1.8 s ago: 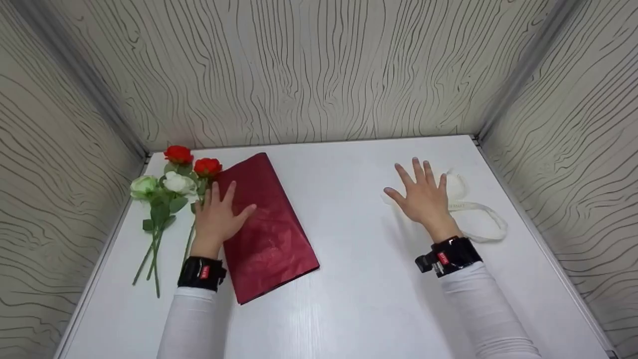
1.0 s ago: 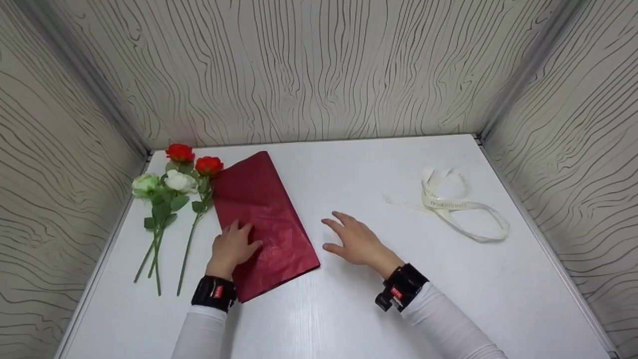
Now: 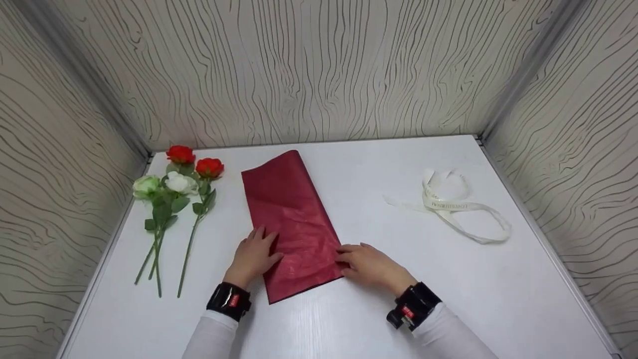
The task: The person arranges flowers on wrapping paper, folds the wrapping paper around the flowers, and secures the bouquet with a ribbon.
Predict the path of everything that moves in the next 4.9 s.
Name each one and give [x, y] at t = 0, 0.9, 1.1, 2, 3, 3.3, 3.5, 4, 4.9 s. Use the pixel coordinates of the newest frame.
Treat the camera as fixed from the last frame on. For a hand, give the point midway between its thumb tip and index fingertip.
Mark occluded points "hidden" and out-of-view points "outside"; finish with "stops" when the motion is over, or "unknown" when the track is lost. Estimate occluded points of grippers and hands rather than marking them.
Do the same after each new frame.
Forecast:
burgundy wrapping paper: [292, 225] [323, 229] [321, 229] [318, 230] [319, 230] [320, 229] [325, 223] [333, 210] [323, 216]
left hand: [288, 251] [301, 246] [297, 246] [294, 247] [290, 244] [296, 247] [294, 249] [283, 257] [283, 253]
right hand: [346, 274] [375, 259] [357, 266] unknown

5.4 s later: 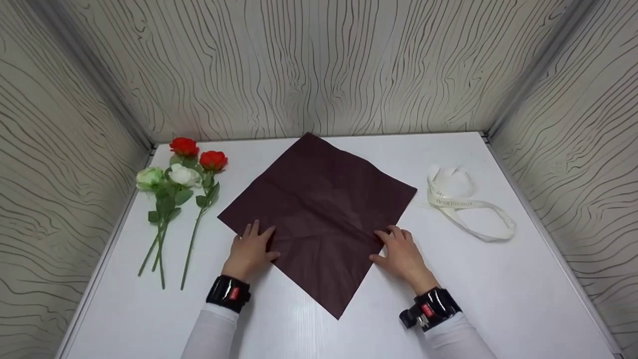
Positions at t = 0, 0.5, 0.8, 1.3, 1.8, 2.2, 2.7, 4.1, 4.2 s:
left hand: [285, 249] [285, 251] [285, 251] [285, 252] [285, 251] [285, 252] [276, 250] [172, 271] [172, 270]
right hand: [381, 252] [384, 258] [386, 252] [408, 235] stops

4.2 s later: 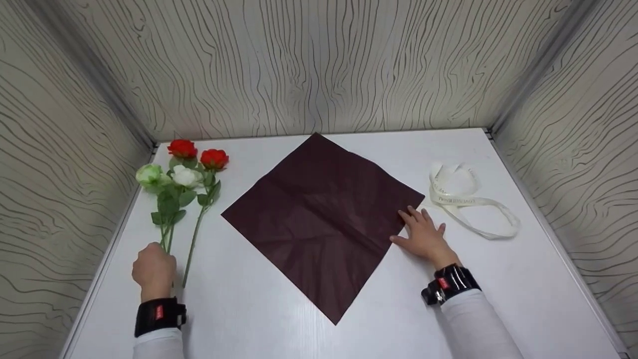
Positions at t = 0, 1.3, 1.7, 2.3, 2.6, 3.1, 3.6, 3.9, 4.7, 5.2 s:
pale green rose: [158, 206] [292, 163] [303, 166] [306, 175] [306, 176] stops
left hand: [173, 268] [301, 213] [313, 212] [315, 216] [315, 216] [297, 223] [228, 230] [206, 246] [203, 260] [215, 255]

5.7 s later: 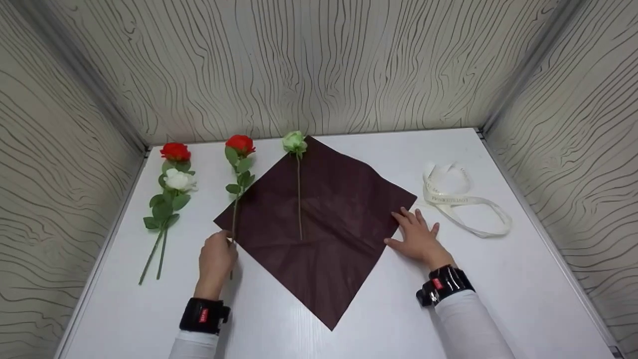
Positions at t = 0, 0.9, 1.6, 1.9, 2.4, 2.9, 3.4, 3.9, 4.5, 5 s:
red rose with leaves: [238, 187] [290, 160] [319, 175] stops
left hand: [240, 249] [297, 222] [326, 225] [327, 227] [329, 226] [331, 227] [317, 223] [233, 214] [183, 246] [183, 260]

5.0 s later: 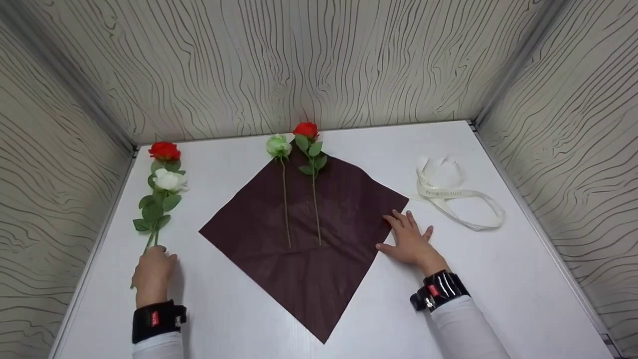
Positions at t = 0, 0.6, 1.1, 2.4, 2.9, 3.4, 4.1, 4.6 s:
white rose with leaves: [158, 211] [157, 212] [162, 211] [171, 193] [161, 181] [226, 172] [291, 177] [291, 181]
left hand: [175, 263] [170, 272] [178, 266] [175, 261] [195, 244] [246, 236] [303, 233] [302, 232]

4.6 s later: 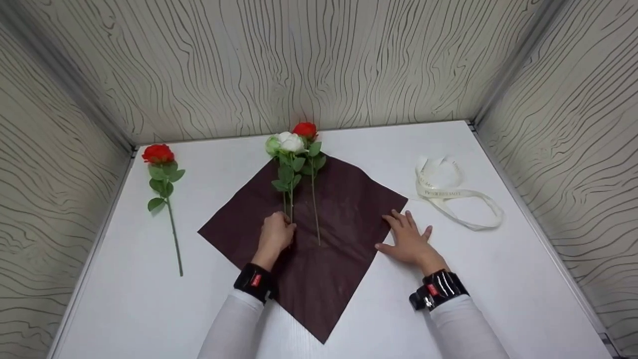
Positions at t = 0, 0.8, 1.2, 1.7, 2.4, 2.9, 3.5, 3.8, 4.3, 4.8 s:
red rose with leaves: [166, 193] [166, 193] [166, 193] [166, 193] [166, 193] [166, 193] [162, 190] [172, 173] [232, 146] [306, 145]
left hand: [301, 232] [302, 236] [288, 227] [216, 231] [187, 268] [189, 269] [193, 266] [198, 250] [257, 233] [312, 235]

